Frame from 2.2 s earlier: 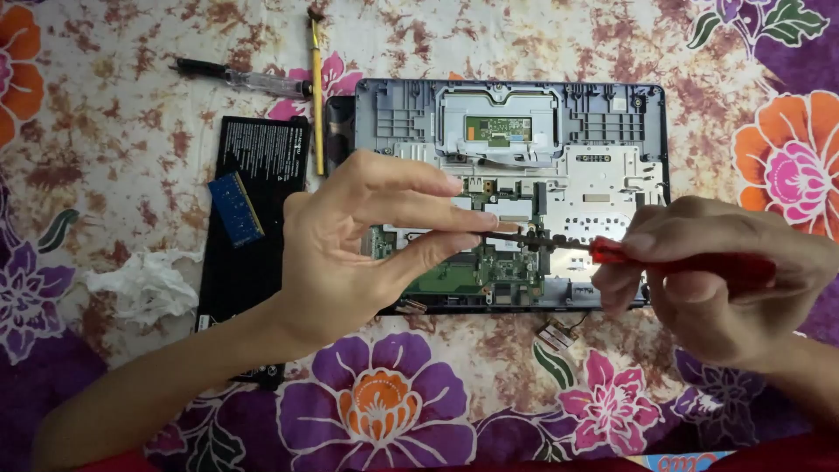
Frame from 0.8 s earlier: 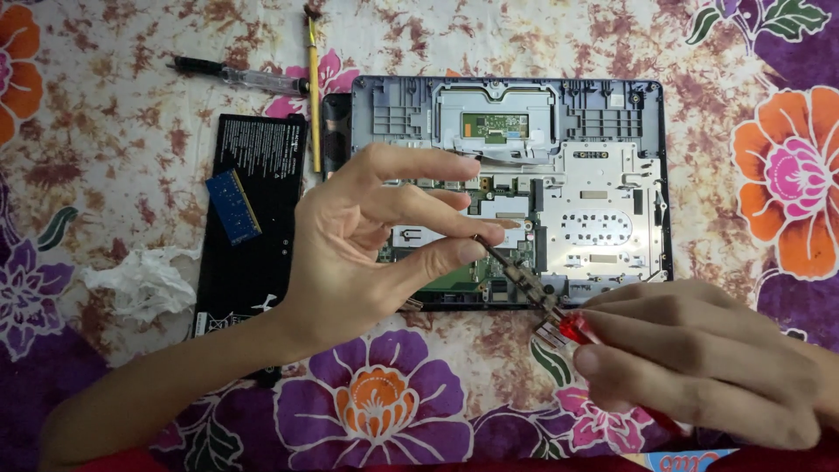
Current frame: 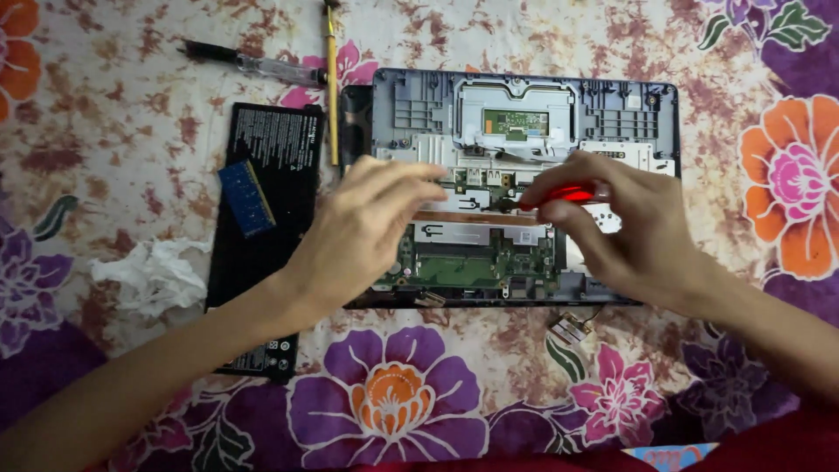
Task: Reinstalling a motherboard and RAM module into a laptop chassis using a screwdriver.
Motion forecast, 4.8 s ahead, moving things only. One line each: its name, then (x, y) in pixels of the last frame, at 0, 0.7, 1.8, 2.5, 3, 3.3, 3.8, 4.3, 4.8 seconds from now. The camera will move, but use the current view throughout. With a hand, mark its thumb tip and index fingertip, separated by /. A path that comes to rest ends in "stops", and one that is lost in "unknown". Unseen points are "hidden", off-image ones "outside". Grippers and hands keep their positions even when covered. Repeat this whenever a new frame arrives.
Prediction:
red-handled screwdriver: (548, 197) (517, 190) (520, 163) (522, 172) (518, 178) (512, 188) (514, 181) (506, 180) (505, 191)
left hand: (427, 214)/(445, 195) (426, 193)/(458, 190) (529, 198)/(533, 70) (529, 210)/(544, 83) (531, 214)/(545, 103) (527, 220)/(551, 105) (535, 215)/(552, 130) (522, 207)/(540, 134) (530, 218)/(561, 131)
right hand: (544, 205)/(535, 195) (513, 201)/(507, 193) (509, 176)/(502, 129) (495, 187)/(524, 181) (494, 194)/(546, 189) (505, 209)/(518, 176) (493, 213)/(525, 181) (501, 204)/(492, 159) (519, 192)/(490, 164)

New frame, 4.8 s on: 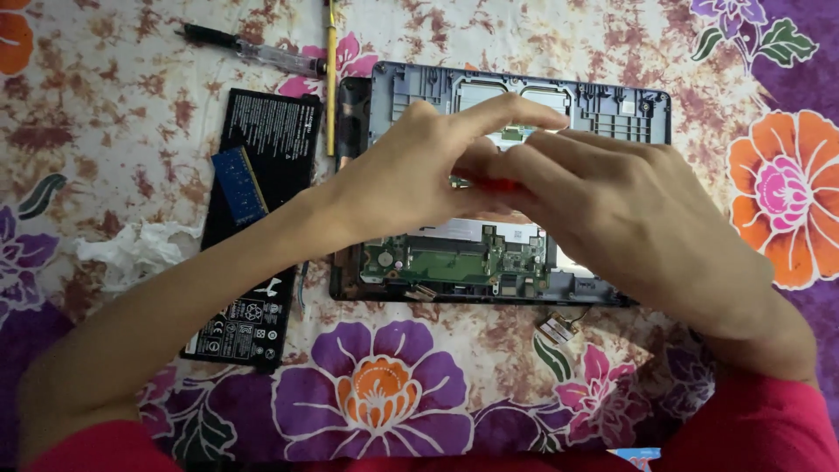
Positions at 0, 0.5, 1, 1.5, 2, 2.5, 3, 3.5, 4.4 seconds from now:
red-handled screwdriver: (501, 186) (511, 182) (508, 176) (509, 181) (515, 182) (507, 169) (505, 173) (499, 179) (512, 179)
left hand: (524, 214)/(558, 129) (527, 215)/(574, 118) (528, 208)/(555, 120) (517, 206)/(563, 93) (528, 217)/(551, 87) (523, 187)/(545, 53) (523, 206)/(539, 66) (515, 204)/(542, 125) (524, 215)/(550, 112)
right hand: (515, 188)/(487, 159) (517, 188)/(523, 167) (500, 200)/(497, 161) (519, 194)/(502, 156) (488, 209)/(545, 184) (515, 187)/(502, 165) (499, 189)/(540, 182) (507, 207)/(488, 160) (489, 203)/(521, 173)

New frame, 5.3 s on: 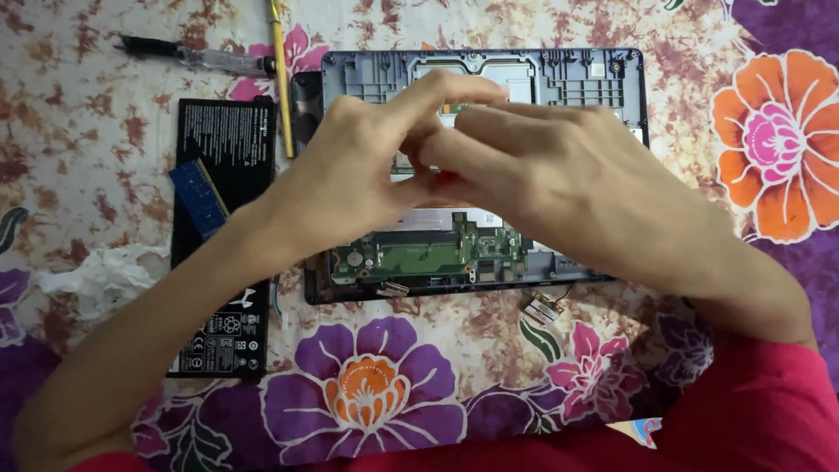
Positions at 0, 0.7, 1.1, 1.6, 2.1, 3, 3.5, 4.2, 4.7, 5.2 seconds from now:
red-handled screwdriver: (446, 176) (445, 169) (453, 168) (461, 166) (449, 163) (464, 164) (447, 175) (448, 173) (463, 162) (483, 164)
left hand: (480, 194)/(494, 104) (475, 189)/(485, 92) (464, 183)/(482, 77) (475, 198)/(485, 86) (470, 180)/(468, 46) (479, 202)/(492, 89) (470, 195)/(497, 90) (474, 196)/(483, 85) (483, 201)/(498, 104) (476, 189)/(481, 87)
right hand: (445, 183)/(444, 166) (456, 171)/(439, 151) (479, 167)/(416, 130) (441, 190)/(453, 133) (465, 163)/(427, 128) (442, 187)/(465, 160) (456, 187)/(454, 167) (467, 186)/(423, 139) (451, 183)/(467, 147) (439, 185)/(502, 178)

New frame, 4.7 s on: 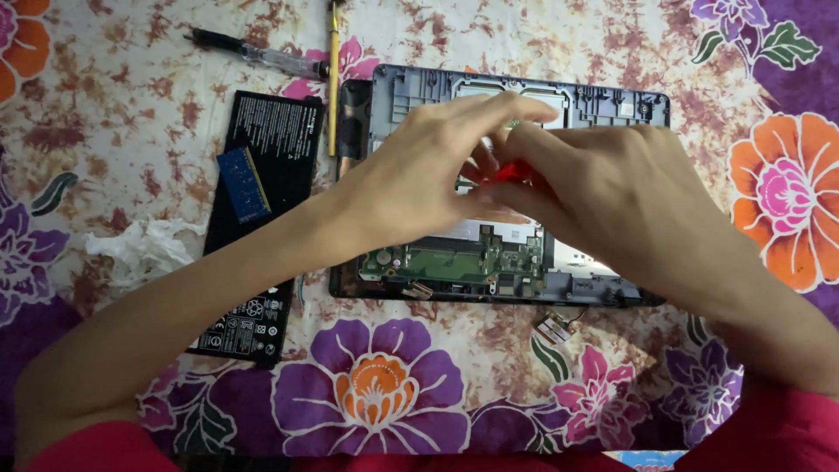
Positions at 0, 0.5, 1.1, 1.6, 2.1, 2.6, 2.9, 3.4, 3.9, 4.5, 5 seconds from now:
red-handled screwdriver: (510, 173) (528, 178) (504, 183) (511, 177) (491, 175) (508, 169) (498, 168) (513, 167) (488, 174) (499, 169) (496, 177)
left hand: (523, 211)/(552, 124) (516, 200)/(538, 108) (509, 218)/(549, 114) (512, 209)/(538, 106) (518, 201)/(556, 85) (513, 211)/(551, 91) (509, 197)/(549, 86) (503, 199)/(535, 93) (501, 196)/(523, 116) (509, 203)/(522, 119) (496, 198)/(532, 127)
right hand: (496, 191)/(515, 161) (484, 192)/(543, 192) (495, 208)/(513, 192) (488, 195)/(531, 184) (482, 199)/(486, 163) (496, 173)/(514, 169) (497, 181)/(515, 171) (483, 182)/(540, 183) (492, 197)/(482, 161) (472, 198)/(523, 173) (484, 197)/(490, 171)

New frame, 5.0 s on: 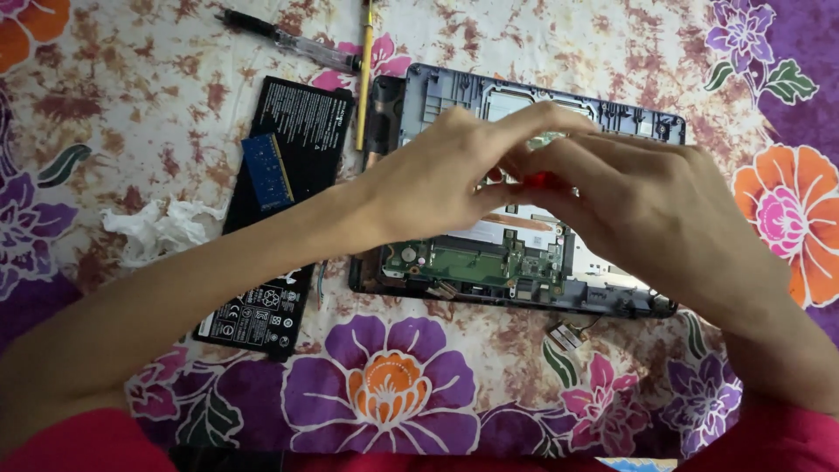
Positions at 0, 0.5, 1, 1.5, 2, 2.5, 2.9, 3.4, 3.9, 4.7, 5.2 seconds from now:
red-handled screwdriver: (537, 180) (558, 192) (580, 170) (601, 204) (601, 216) (593, 219) (595, 236) (608, 226) (609, 221) (603, 238) (612, 230)
left hand: (531, 200)/(583, 132) (541, 218)/(575, 137) (561, 197)/(575, 129) (521, 217)/(535, 208) (529, 264)/(541, 189) (515, 244)/(523, 175) (513, 239)/(516, 186) (523, 252)/(537, 185) (513, 240)/(542, 184) (514, 227)/(535, 219) (520, 256)/(532, 233)
right hand: (523, 198)/(533, 173) (507, 207)/(573, 196) (525, 190)/(578, 179) (641, 168)/(628, 167) (628, 197)/(621, 188) (617, 218)/(624, 198) (602, 256)/(631, 222) (636, 227)/(641, 202) (637, 227)/(640, 199) (606, 262)/(635, 227) (634, 221)/(652, 208)

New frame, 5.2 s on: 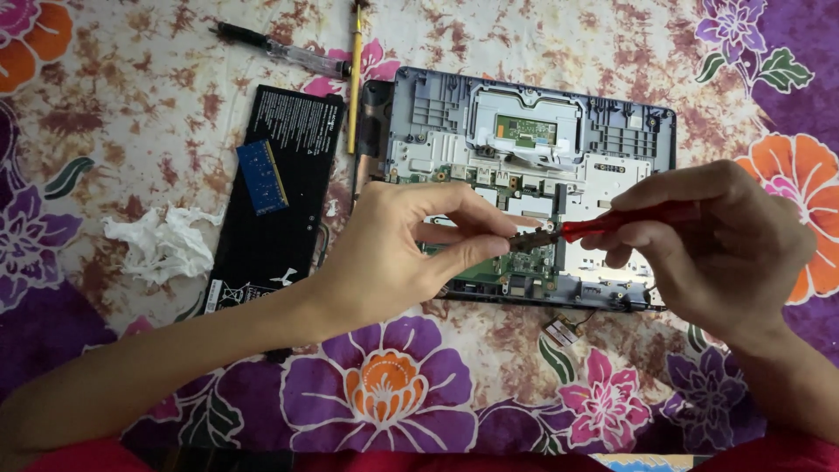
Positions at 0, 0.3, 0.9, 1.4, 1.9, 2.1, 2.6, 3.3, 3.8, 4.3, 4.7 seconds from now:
red-handled screwdriver: (596, 226) (590, 234) (591, 262) (610, 225) (615, 222) (618, 221) (622, 227) (626, 242) (628, 256) (632, 256) (627, 276)
left hand: (503, 253)/(514, 230) (503, 244)/(506, 229) (472, 198)/(477, 197) (476, 220)/(482, 209) (475, 222)/(475, 208) (477, 225)/(474, 213) (476, 237)/(485, 215) (484, 241)/(484, 225) (479, 243)/(487, 227) (483, 248)/(485, 228) (482, 241)/(482, 223)
right hand: (617, 216)/(635, 202) (607, 244)/(641, 213) (618, 303)/(605, 272) (641, 234)/(672, 209) (654, 227)/(654, 208) (663, 220)/(671, 206) (666, 224)/(673, 215) (663, 245)/(678, 236) (671, 282)/(668, 247) (674, 273)/(673, 249) (663, 310)/(658, 278)

